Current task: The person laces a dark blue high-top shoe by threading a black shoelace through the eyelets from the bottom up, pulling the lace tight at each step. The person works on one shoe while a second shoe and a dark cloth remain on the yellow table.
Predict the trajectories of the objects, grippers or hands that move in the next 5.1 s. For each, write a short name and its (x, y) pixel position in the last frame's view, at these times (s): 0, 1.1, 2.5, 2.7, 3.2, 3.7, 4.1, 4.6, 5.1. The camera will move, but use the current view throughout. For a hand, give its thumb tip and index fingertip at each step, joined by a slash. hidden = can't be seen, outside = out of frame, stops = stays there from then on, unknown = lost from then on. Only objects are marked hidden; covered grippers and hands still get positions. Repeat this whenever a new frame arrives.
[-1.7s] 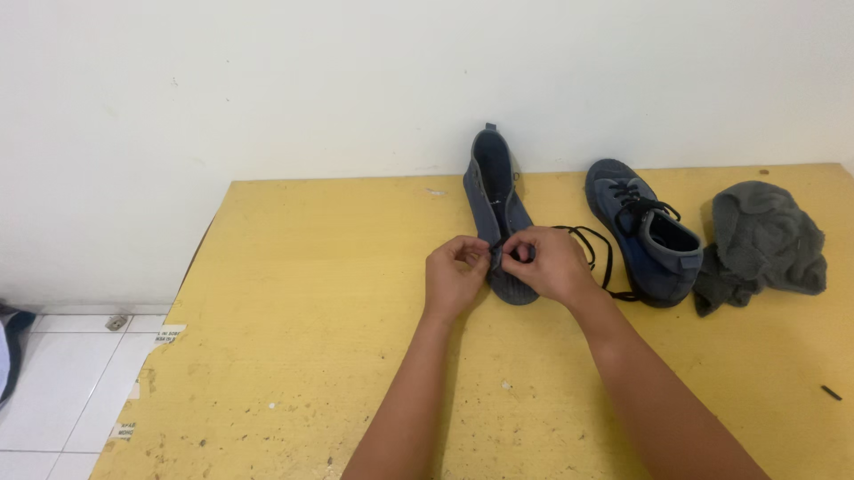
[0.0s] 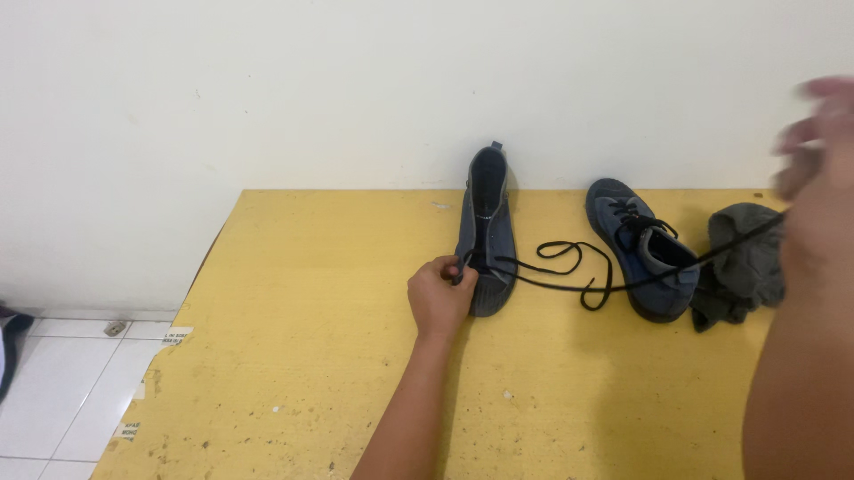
dark blue high-top shoe with open eyelets: (486, 232) (489, 237) (496, 224) (496, 223) (496, 221) stops
long black shoelace: hidden (472, 295) (577, 247) (577, 245) (577, 243) (577, 241) (581, 242) (588, 245) (598, 240)
left hand: (469, 269)/(454, 260) (422, 102)/(420, 89) (496, 258)/(497, 260) (497, 259)/(497, 262) (496, 262)/(497, 264) (498, 257)/(500, 260) (503, 257)/(504, 259) (507, 266)/(503, 232) (512, 278)/(459, 230)

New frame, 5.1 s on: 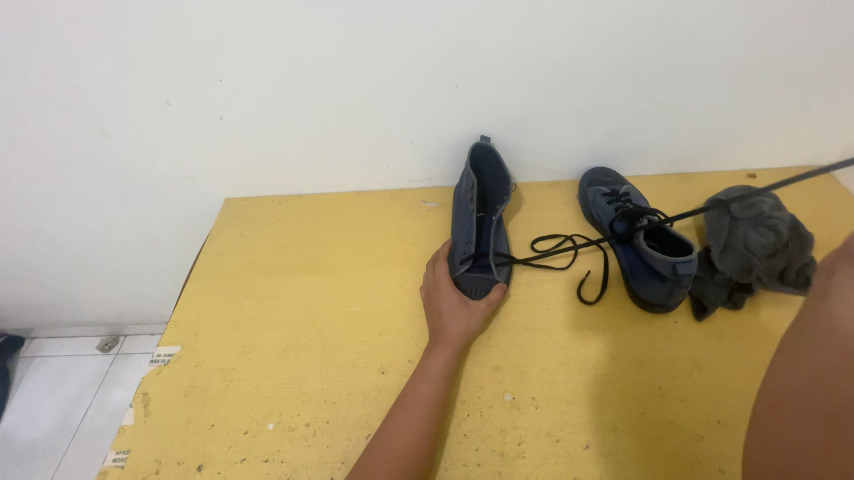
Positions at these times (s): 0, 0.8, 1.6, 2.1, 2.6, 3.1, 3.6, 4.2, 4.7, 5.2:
dark blue high-top shoe with open eyelets: (480, 224) (487, 239) (490, 238) (491, 238) (488, 240) (419, 249) (314, 253) (306, 253) stops
long black shoelace: (587, 244) (581, 256) (577, 251) (576, 260) (557, 267) (541, 272) (448, 278) (503, 274) (524, 290) (502, 310)
left hand: (502, 287)/(446, 240) (480, 271)/(476, 266) (474, 265)/(473, 260) (471, 267)/(474, 262) (485, 279)/(467, 256) (406, 288)/(396, 266) (303, 294)/(292, 274) (430, 268)/(411, 243) (510, 293)/(504, 291) (502, 300)/(493, 271)
right hand: outside (516, 264)/(519, 264) (525, 273)/(529, 272) (642, 220)/(628, 203) unknown

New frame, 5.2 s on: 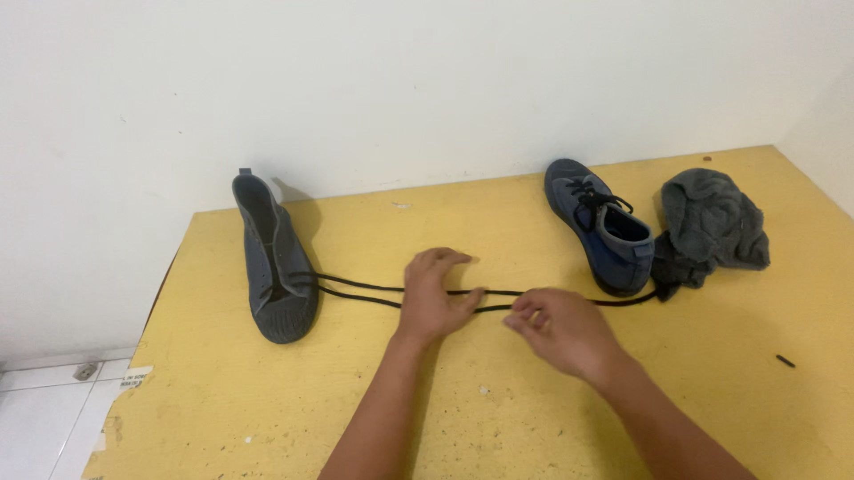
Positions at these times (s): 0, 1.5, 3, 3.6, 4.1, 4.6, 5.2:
dark blue high-top shoe with open eyelets: (276, 259) (291, 245) (301, 248) (298, 252) (292, 235) stops
long black shoelace: (474, 299) (468, 298) (492, 292) (483, 300) (483, 290) stops
left hand: (473, 289)/(462, 261) (336, 281)/(280, 277) (497, 303)/(486, 277) (354, 279)/(330, 264) (328, 279)/(291, 271) stops
right hand: (510, 318)/(521, 309) (353, 268)/(361, 268) (637, 300)/(646, 294) (383, 294)/(385, 289) (329, 273)/(337, 270) (346, 272)/(358, 273) (367, 264)/(371, 263)

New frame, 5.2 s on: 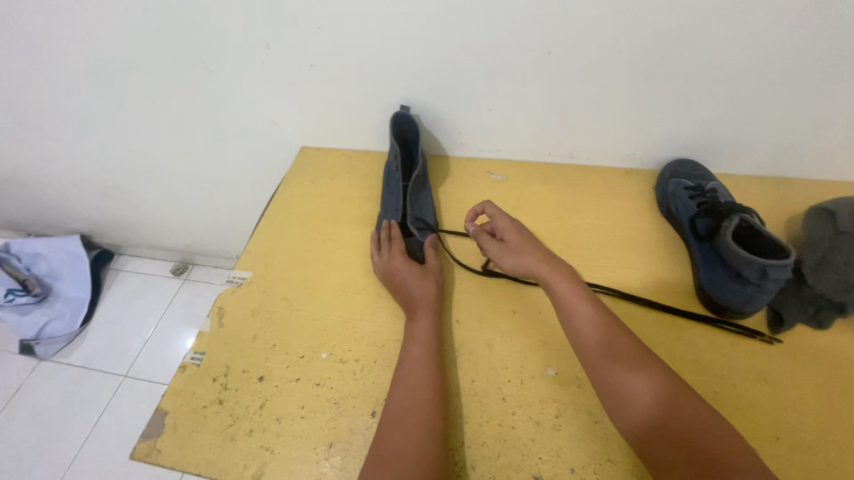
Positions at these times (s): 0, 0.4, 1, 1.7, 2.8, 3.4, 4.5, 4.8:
dark blue high-top shoe with open eyelets: (407, 189) (414, 185) (412, 191) (412, 191) (412, 191) (423, 187) (572, 198) (572, 198)
long black shoelace: (594, 288) (565, 271) (595, 283) (595, 290) (594, 288) (612, 293) (699, 268) (779, 249)
left hand: (430, 239)/(392, 224) (447, 239)/(413, 209) (561, 286)/(556, 272) (557, 284)/(558, 270) (485, 241)/(444, 194) (451, 246)/(395, 206) (594, 277)/(541, 223) (593, 278)/(543, 224)
right hand: (470, 230)/(472, 230) (662, 286)/(647, 287) (790, 329)/(802, 321) (655, 315)/(663, 313) (765, 306)/(770, 302) (455, 246)/(462, 211) (761, 272)/(737, 269) outside

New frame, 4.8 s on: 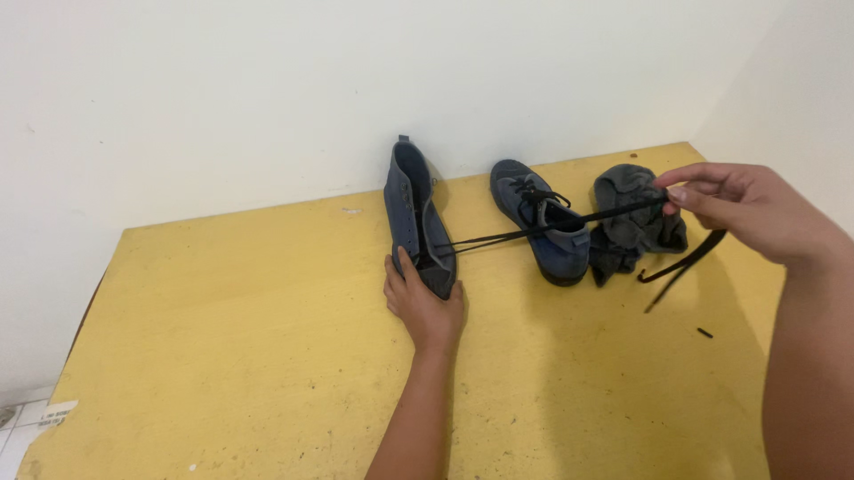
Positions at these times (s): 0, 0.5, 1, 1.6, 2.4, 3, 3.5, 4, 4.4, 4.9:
long black shoelace: (587, 219) (532, 249) (501, 261) (501, 231) (559, 312) (528, 304) (523, 301) stops
left hand: (459, 286)/(399, 250) (460, 287)/(398, 254) (463, 287)/(402, 254) (448, 270)/(447, 247) (445, 244)/(460, 251) (415, 258)/(399, 244) (420, 259)/(402, 249) (405, 254)/(404, 254) stops
right hand: (678, 200)/(666, 194) (556, 255)/(555, 249) (495, 263)/(518, 279) (561, 134)/(546, 152) (449, 253)/(447, 243) (445, 241)/(445, 231) (434, 249)/(435, 246) (426, 257)/(429, 255) (417, 253)/(422, 252) (416, 252)/(422, 252)

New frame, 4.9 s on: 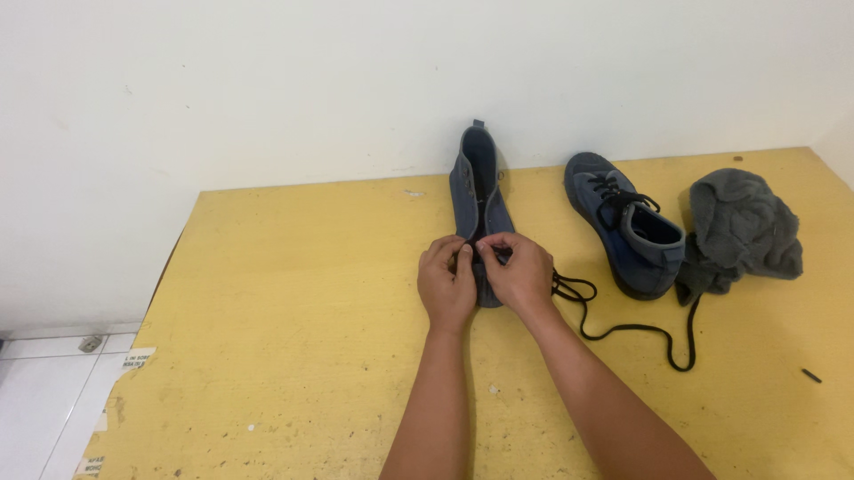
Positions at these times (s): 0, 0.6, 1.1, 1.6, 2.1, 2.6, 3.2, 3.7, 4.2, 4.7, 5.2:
dark blue high-top shoe with open eyelets: (480, 213) (480, 214) (481, 213) (481, 208) (546, 204) (591, 200) (586, 195) (618, 280) (633, 340) (622, 267) (598, 211)
long black shoelace: (586, 311) (588, 312) (590, 316) (590, 319) (656, 317) (621, 319) (615, 315) (653, 431) outside (634, 397) (623, 327)
left hand: (466, 247)/(467, 246) (464, 240)/(466, 243) (469, 243)/(468, 245) (465, 240)/(464, 241) (518, 231)/(516, 235) (569, 232)/(565, 233) (564, 232)/(560, 230) (595, 322)/(595, 309) (613, 405)/(612, 402) (572, 297)/(569, 293) (566, 233)/(559, 231)
right hand: (480, 243)/(485, 244) (481, 245)/(485, 244) (487, 248)/(487, 243) (485, 244)/(485, 240) (548, 242)/(549, 234) (601, 241)/(602, 232) (602, 241)/(602, 236) (636, 345)/(634, 329) (658, 429)/(656, 410) (663, 313)/(674, 292) (608, 238)/(622, 229)

